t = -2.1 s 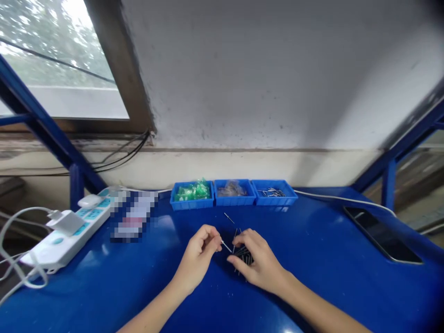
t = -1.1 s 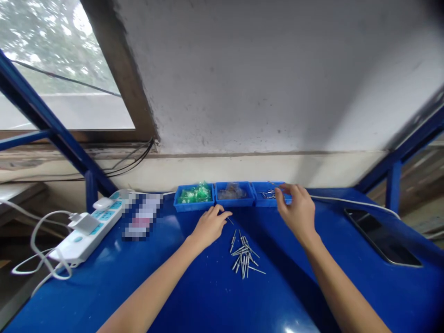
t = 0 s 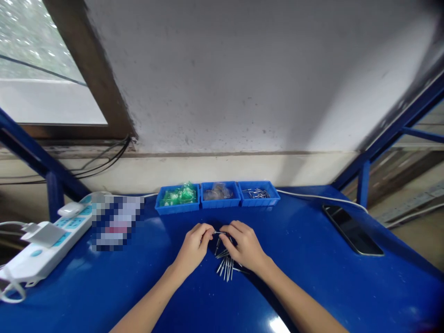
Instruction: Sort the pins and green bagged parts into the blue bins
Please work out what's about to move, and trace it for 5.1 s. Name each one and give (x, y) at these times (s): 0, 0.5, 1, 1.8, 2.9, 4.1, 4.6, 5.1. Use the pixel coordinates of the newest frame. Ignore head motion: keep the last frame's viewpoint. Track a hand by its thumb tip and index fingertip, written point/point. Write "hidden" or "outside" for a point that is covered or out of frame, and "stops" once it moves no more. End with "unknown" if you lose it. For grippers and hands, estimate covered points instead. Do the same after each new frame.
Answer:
silver metal pin: (217, 244) (217, 244) (217, 244) (216, 233) hidden hidden hidden hidden
silver metal pin: hidden hidden hidden hidden hidden (216, 238) (214, 235) (228, 225)
left hand: (211, 229)/(214, 234) (213, 234)/(213, 237) (210, 235)/(211, 234) (211, 230)/(212, 228) (208, 237)/(211, 242) (213, 239)/(214, 243) (212, 236)/(213, 233) (211, 251)/(210, 248)
right hand: (223, 235)/(221, 234) (259, 199)/(262, 189) (224, 229)/(220, 223) (222, 234)/(221, 237) (229, 229)/(226, 222) (251, 211)/(252, 202) (221, 237)/(220, 238) (238, 223)/(234, 225)

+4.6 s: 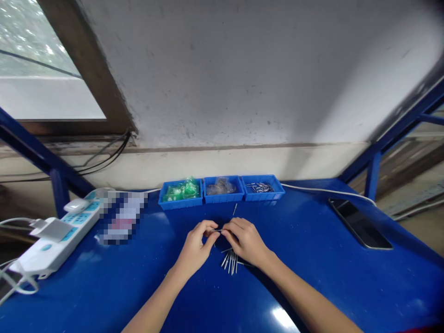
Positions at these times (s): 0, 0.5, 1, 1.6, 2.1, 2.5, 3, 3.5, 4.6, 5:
silver metal pin: (218, 230) (231, 220) hidden hidden hidden hidden hidden hidden hidden hidden
silver metal pin: hidden hidden (214, 238) (220, 230) (263, 182) hidden hidden hidden hidden hidden
silver metal pin: hidden hidden hidden hidden (233, 241) (218, 231) (221, 227) (279, 183) hidden hidden
left hand: (216, 231)/(216, 229) (214, 246)/(214, 243) (210, 236)/(212, 239) (212, 227)/(215, 234) (225, 234)/(227, 238) (213, 226)/(213, 234) (214, 226)/(216, 233) (224, 247)/(225, 247) (216, 230)/(213, 242) (219, 250)/(215, 257)
right hand: (224, 232)/(223, 233) (242, 219)/(238, 221) (234, 222)/(232, 216) (221, 232)/(222, 231) (265, 189)/(273, 178) (222, 233)/(221, 234) (223, 232)/(224, 231) (280, 195)/(279, 194) (228, 232)/(231, 239) (266, 197)/(270, 195)

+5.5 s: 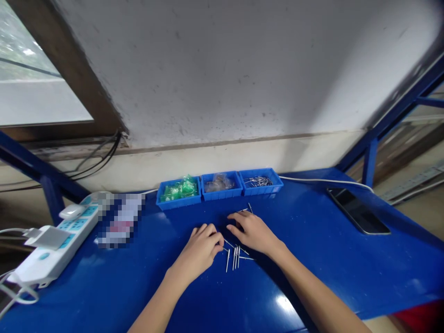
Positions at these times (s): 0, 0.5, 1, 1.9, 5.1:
silver metal pin: (228, 242) (220, 233) (220, 231) hidden hidden
silver metal pin: (228, 261) (228, 261) (228, 261) (228, 261) (248, 212)
left hand: (221, 246)/(221, 250) (215, 227)/(216, 232) (215, 228)/(216, 238) (214, 225)/(213, 234) unknown
right hand: (230, 225)/(227, 219) (223, 233)/(222, 234) (222, 232)/(224, 233) (224, 230)/(224, 231) (257, 209)/(254, 214)

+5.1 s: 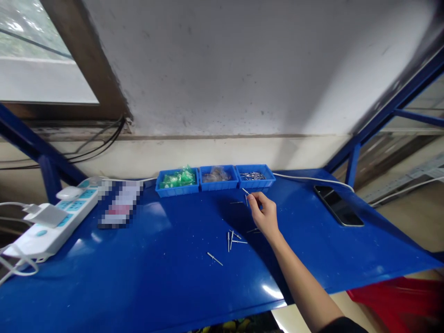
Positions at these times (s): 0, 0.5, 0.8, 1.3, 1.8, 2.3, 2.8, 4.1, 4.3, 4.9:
silver metal pin: (246, 191) (279, 171) hidden hidden hidden hidden hidden hidden hidden hidden
silver metal pin: (215, 259) (215, 259) (215, 259) (217, 241) (216, 223) (219, 210) (270, 180) hidden hidden hidden
right hand: (252, 196)/(249, 202) (281, 177)/(276, 177) (244, 196)/(244, 191) (241, 245)/(237, 235) (221, 222)/(219, 225) (224, 215)/(223, 213) (265, 187)/(263, 182) (218, 218)/(217, 219) (218, 217)/(218, 214) (254, 181)/(256, 179)

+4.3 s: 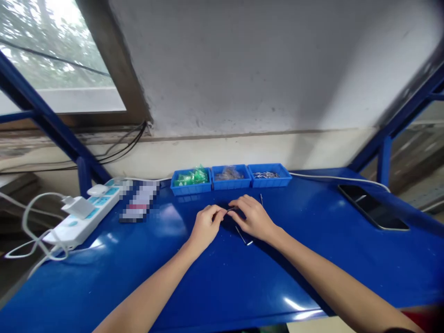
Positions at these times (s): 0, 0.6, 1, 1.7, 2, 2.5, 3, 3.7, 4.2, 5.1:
silver metal pin: hidden (243, 231) (229, 212) (242, 197) hidden hidden hidden hidden hidden hidden
silver metal pin: hidden (250, 232) (250, 232) (250, 232) (248, 233) (241, 225) (234, 216) (232, 215) hidden hidden
silver metal pin: hidden (258, 237) (258, 237) (258, 237) (258, 237) (258, 237) (258, 237) (258, 237) (258, 246) (240, 212)
left hand: (223, 211)/(225, 218) (238, 228)/(238, 231) (225, 207)/(224, 220) (233, 215)/(235, 219) (241, 227)/(242, 233) (248, 235)/(246, 237) (230, 214)/(228, 213) (226, 210)/(224, 221) (250, 251)/(248, 248) (225, 213)/(225, 220)
right hand: (231, 213)/(230, 210) (267, 176)/(269, 176) (234, 213)/(234, 215) (250, 201)/(250, 203) (264, 184)/(267, 180) (241, 205)/(237, 204) (236, 220)/(235, 219) (236, 217)/(235, 215) (276, 179)/(277, 175) (234, 220)/(232, 213)

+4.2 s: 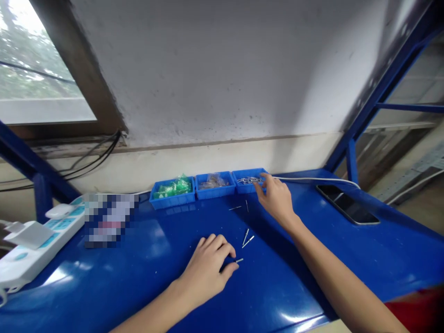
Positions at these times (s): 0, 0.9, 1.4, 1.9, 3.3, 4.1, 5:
silver metal pin: (237, 261) (217, 224) hidden hidden hidden hidden hidden
silver metal pin: (235, 208) (235, 208) (235, 208) (227, 218) hidden hidden hidden
silver metal pin: (246, 237) (246, 237) (246, 237) (246, 237) hidden (219, 229) (258, 169)
left hand: (236, 266)/(234, 262) (209, 225)/(210, 233) (229, 218)/(228, 212) (220, 215)/(223, 217) (256, 251)/(256, 247) (214, 226)/(215, 221) (205, 224)/(200, 219)
right hand: (259, 185)/(259, 181) (217, 232)/(217, 225) (257, 184)/(263, 176) (232, 216)/(231, 212) (255, 188)/(256, 183) (224, 230)/(221, 229) (266, 178)/(267, 178)

